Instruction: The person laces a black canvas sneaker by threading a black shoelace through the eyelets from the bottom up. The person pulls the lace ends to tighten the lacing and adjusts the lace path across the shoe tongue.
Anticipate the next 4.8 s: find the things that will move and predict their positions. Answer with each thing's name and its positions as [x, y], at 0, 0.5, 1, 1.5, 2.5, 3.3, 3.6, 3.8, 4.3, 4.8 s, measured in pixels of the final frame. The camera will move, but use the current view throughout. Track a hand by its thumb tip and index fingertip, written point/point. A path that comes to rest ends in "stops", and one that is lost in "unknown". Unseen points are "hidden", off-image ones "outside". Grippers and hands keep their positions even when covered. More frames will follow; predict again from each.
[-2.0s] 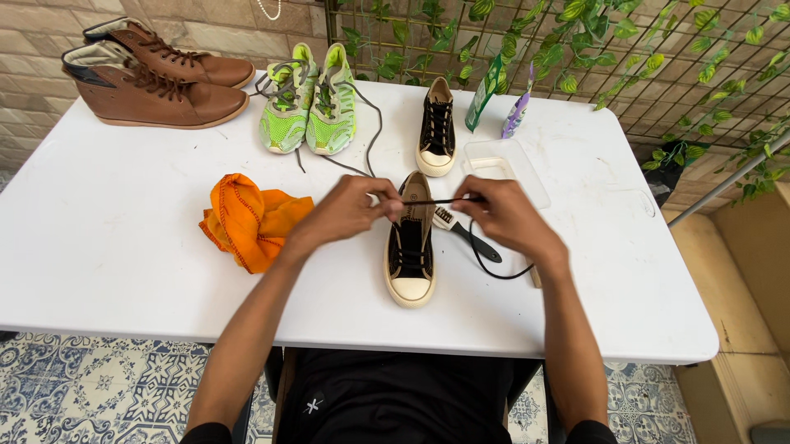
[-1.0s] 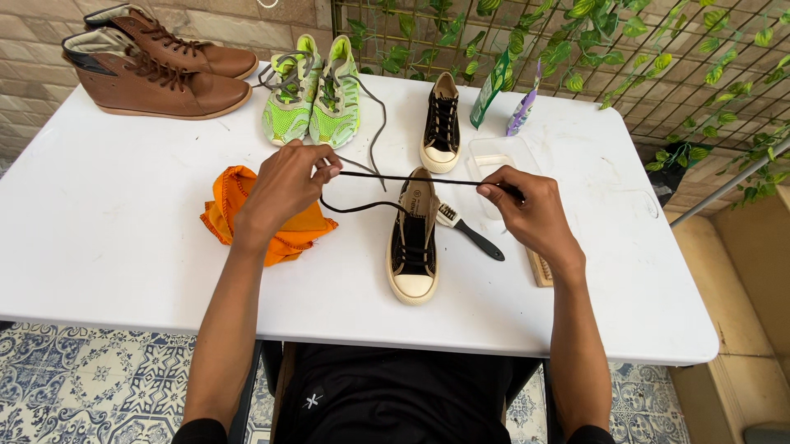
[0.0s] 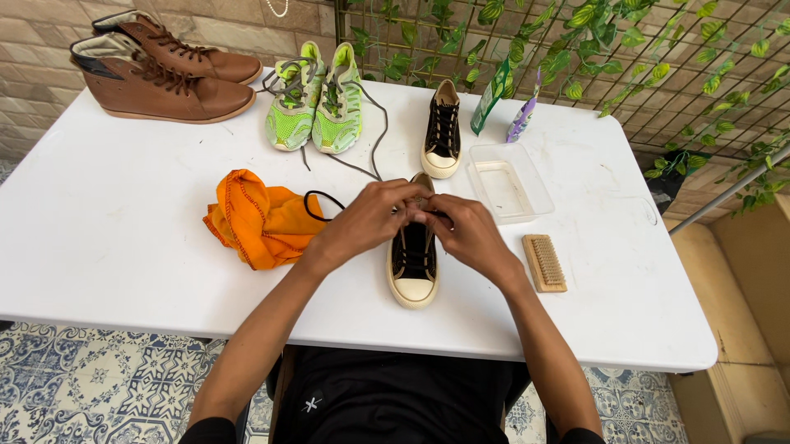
black shoelace: [323, 196] [393, 195] [392, 198] [392, 196] [318, 194] stops
left hand: [424, 214]/[430, 203] [387, 189]/[391, 192] [384, 193]/[386, 198] [383, 195]/[387, 200] [414, 216]/[421, 207] [419, 240]/[420, 239] [418, 243]/[418, 243] [420, 241]/[418, 243] [419, 238]/[416, 242] [409, 240]/[404, 246]
right hand: [424, 219]/[426, 217] [442, 223]/[436, 201] [445, 221]/[429, 225] [446, 221]/[436, 230] [422, 225]/[428, 222] [436, 234]/[436, 245] [433, 231]/[435, 244] [434, 231]/[435, 244] [450, 249]/[448, 247] [447, 247]/[445, 248]

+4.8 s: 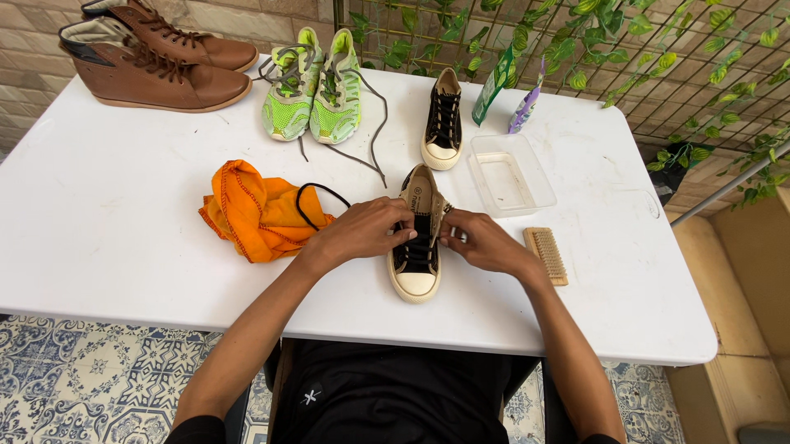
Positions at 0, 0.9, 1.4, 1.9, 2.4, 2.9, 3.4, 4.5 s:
black shoelace: [321, 187] [329, 193] [450, 241] [448, 240] [447, 238] [450, 238] [456, 238] [458, 236]
left hand: [410, 234]/[405, 240] [396, 224]/[406, 236] [397, 222]/[402, 236] [398, 223]/[398, 236] [398, 223]/[398, 233] [401, 224]/[398, 234] [395, 222]/[394, 233] [392, 221]/[397, 233]
right hand: [449, 242]/[446, 242] [442, 244]/[442, 242] [448, 248]/[448, 243] [471, 244]/[468, 239] [466, 243]/[467, 244] [470, 244]/[472, 247] [479, 242]/[480, 246] [481, 242]/[479, 244]

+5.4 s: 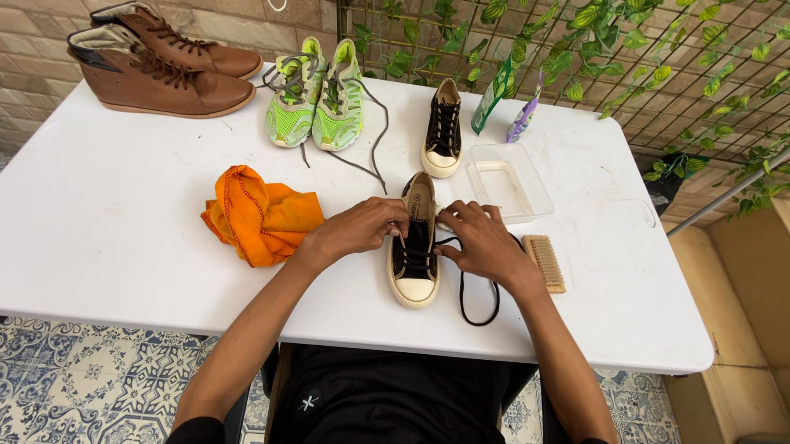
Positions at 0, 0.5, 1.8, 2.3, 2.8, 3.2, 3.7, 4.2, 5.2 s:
black shoelace: [463, 274] [473, 267] [467, 211] [461, 269] [435, 211] [402, 209] [371, 277] stops
left hand: [399, 229]/[397, 240] [399, 230]/[399, 240] [436, 226]/[434, 222] [482, 215]/[484, 178] [389, 218]/[399, 205] [307, 200]/[331, 203] [439, 232]/[442, 210] [422, 224]/[424, 225] [390, 233]/[389, 236]
right hand: [439, 250]/[441, 230] [461, 249]/[458, 242] [520, 207]/[517, 186] [468, 213]/[467, 196] [511, 216]/[507, 200] [542, 191]/[542, 183] [435, 207]/[445, 206] [428, 211]/[427, 210] [419, 222]/[420, 232]

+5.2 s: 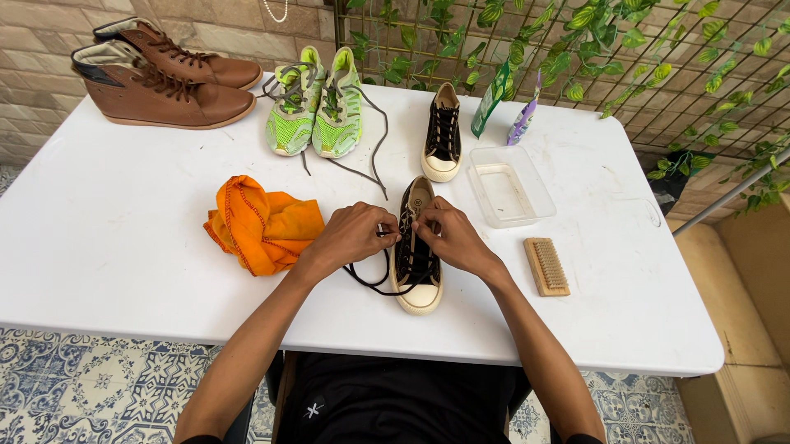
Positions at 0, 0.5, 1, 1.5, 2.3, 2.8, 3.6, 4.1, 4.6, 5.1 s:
black shoelace: [374, 282] [373, 283] [372, 281] [373, 275] [380, 272] [428, 225] [439, 226] [441, 275] [486, 285] [461, 312]
left hand: [390, 239]/[389, 241] [397, 238]/[397, 244] [407, 224]/[399, 239] [401, 229]/[395, 239] [401, 230]/[396, 237] [396, 228]/[393, 236] [395, 229]/[392, 237] [403, 229]/[412, 230] [409, 225]/[408, 239] [395, 223]/[414, 232]
right hand: [419, 226]/[420, 237] [418, 231]/[417, 238] [422, 241]/[424, 240] [428, 235]/[426, 224] [422, 239]/[421, 234] [463, 222]/[463, 215] [467, 225]/[466, 216] [419, 239]/[420, 240] [441, 239]/[439, 230] [419, 245]/[423, 246]

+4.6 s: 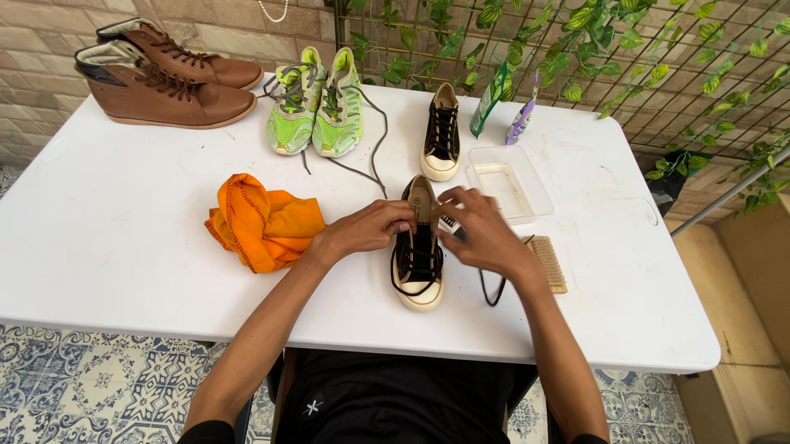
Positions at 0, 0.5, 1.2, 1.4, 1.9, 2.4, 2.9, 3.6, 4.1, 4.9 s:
black shoelace: [484, 281] [460, 309] [468, 261] [456, 261] [461, 308] [448, 287] stops
left hand: [408, 223]/[408, 237] [394, 221]/[414, 230] [399, 218]/[405, 233] [401, 221]/[399, 236] [407, 220]/[404, 232] [400, 217]/[406, 229] [395, 218]/[406, 227] [398, 218]/[406, 231] [392, 219]/[403, 230] [403, 216]/[407, 231]
right hand: [440, 237]/[437, 228] [418, 243]/[423, 243] [473, 227]/[479, 228] [459, 233]/[458, 227] [434, 270]/[438, 268] [426, 216]/[425, 223] [434, 223]/[437, 223] [420, 240]/[420, 242] [403, 239]/[410, 242] [419, 232]/[418, 232]

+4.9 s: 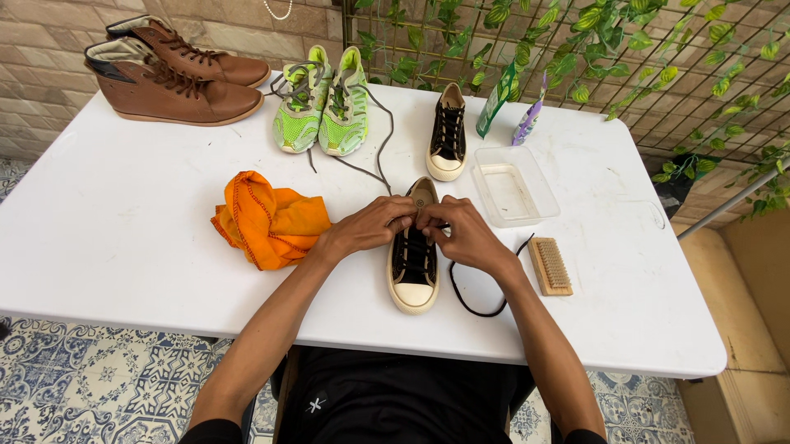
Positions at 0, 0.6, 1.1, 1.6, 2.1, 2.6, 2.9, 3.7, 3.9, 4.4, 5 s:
black shoelace: [454, 289] [469, 264] [453, 272] [418, 200] [395, 176] [379, 177] [423, 223] [346, 210] stops
left hand: [410, 216]/[413, 230] [429, 220]/[424, 227] [436, 221]/[438, 204] [431, 205]/[435, 181] [351, 167]/[353, 171] [327, 150]/[332, 154] [422, 205]/[434, 188] [418, 228]/[421, 228] [414, 238]/[416, 238] [415, 241]/[414, 241] [423, 240]/[421, 240]
right hand: [425, 231]/[424, 232] [444, 217]/[439, 208] [433, 218]/[430, 214] [444, 206]/[441, 204] [504, 209]/[496, 207] [466, 230]/[473, 236] [427, 231]/[425, 226] [430, 233]/[440, 243] [438, 233]/[436, 242] [434, 232]/[436, 244] [435, 244]/[438, 243]

